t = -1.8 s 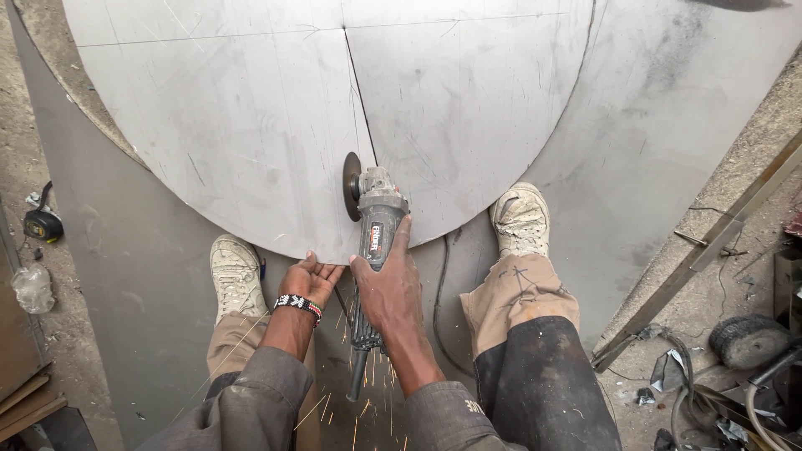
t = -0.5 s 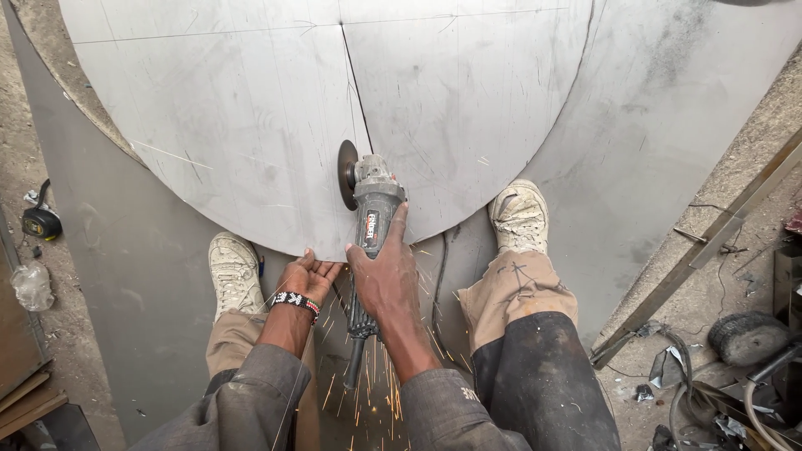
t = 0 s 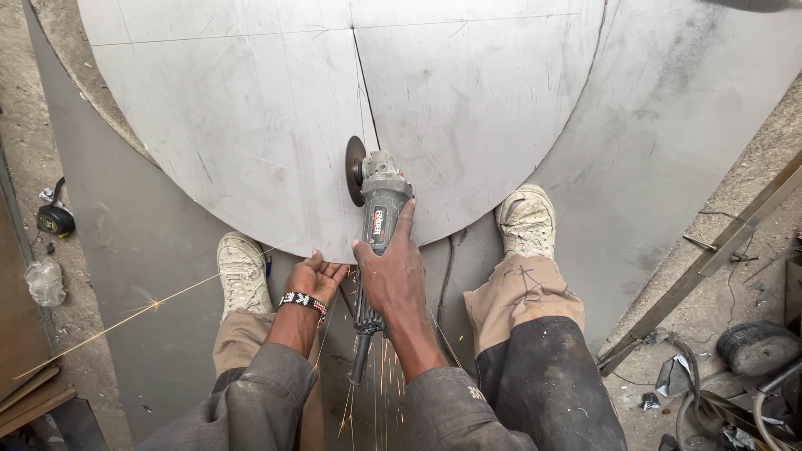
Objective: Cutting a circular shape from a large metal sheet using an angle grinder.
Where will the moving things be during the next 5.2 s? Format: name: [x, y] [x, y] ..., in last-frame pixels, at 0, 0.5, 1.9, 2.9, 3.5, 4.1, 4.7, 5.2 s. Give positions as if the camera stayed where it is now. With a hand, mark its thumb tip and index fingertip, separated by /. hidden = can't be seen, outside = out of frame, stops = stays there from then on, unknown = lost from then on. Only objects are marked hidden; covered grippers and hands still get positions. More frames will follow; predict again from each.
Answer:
grey angle grinder: [381, 217] [383, 218] [379, 204] [376, 193] [376, 184] [381, 191] [376, 172] [379, 176]
left hand: [316, 251]/[319, 249] [316, 251]/[320, 249] [316, 250]/[319, 247] [316, 251]/[318, 247] [298, 251]/[319, 248] stops
right hand: [364, 245]/[417, 201] [364, 245]/[415, 203] [359, 232]/[411, 191] [359, 223]/[411, 180] [358, 212]/[410, 170] [360, 216]/[411, 177] [359, 202]/[411, 161] [359, 203]/[412, 163]

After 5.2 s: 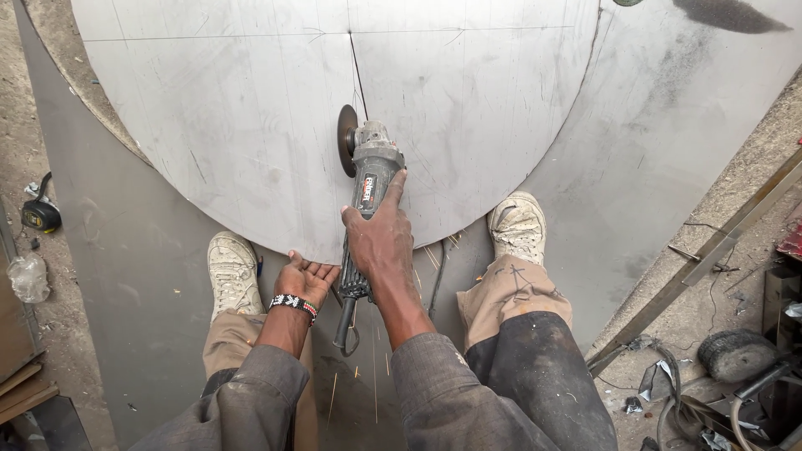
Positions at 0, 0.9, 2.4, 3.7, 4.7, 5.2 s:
grey angle grinder: [372, 183] [371, 177] [372, 158] [371, 145] [372, 142] [372, 137]
right hand: [352, 210]/[405, 171] [353, 203]/[406, 165] [354, 186]/[405, 147] [354, 177]/[405, 137] [355, 171]/[406, 133] [356, 165]/[408, 128]

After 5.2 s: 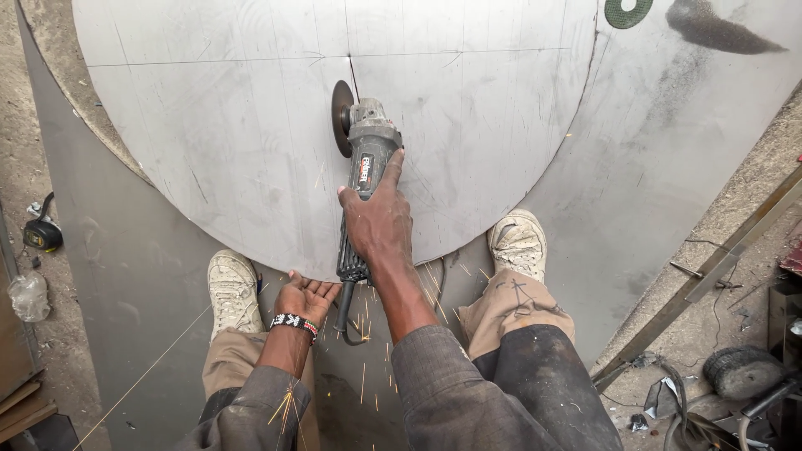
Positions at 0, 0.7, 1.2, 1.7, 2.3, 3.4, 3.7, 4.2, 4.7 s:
grey angle grinder: [368, 164] [370, 164] [370, 158] [369, 148] [373, 149] [372, 136] [371, 137] [371, 125] [377, 143]
right hand: [352, 192]/[404, 153] [353, 191]/[403, 153] [354, 186]/[404, 147] [353, 178]/[403, 138] [355, 176]/[404, 137] [355, 166]/[406, 126] [356, 167]/[406, 127] [354, 157]/[405, 114] [361, 172]/[409, 133]

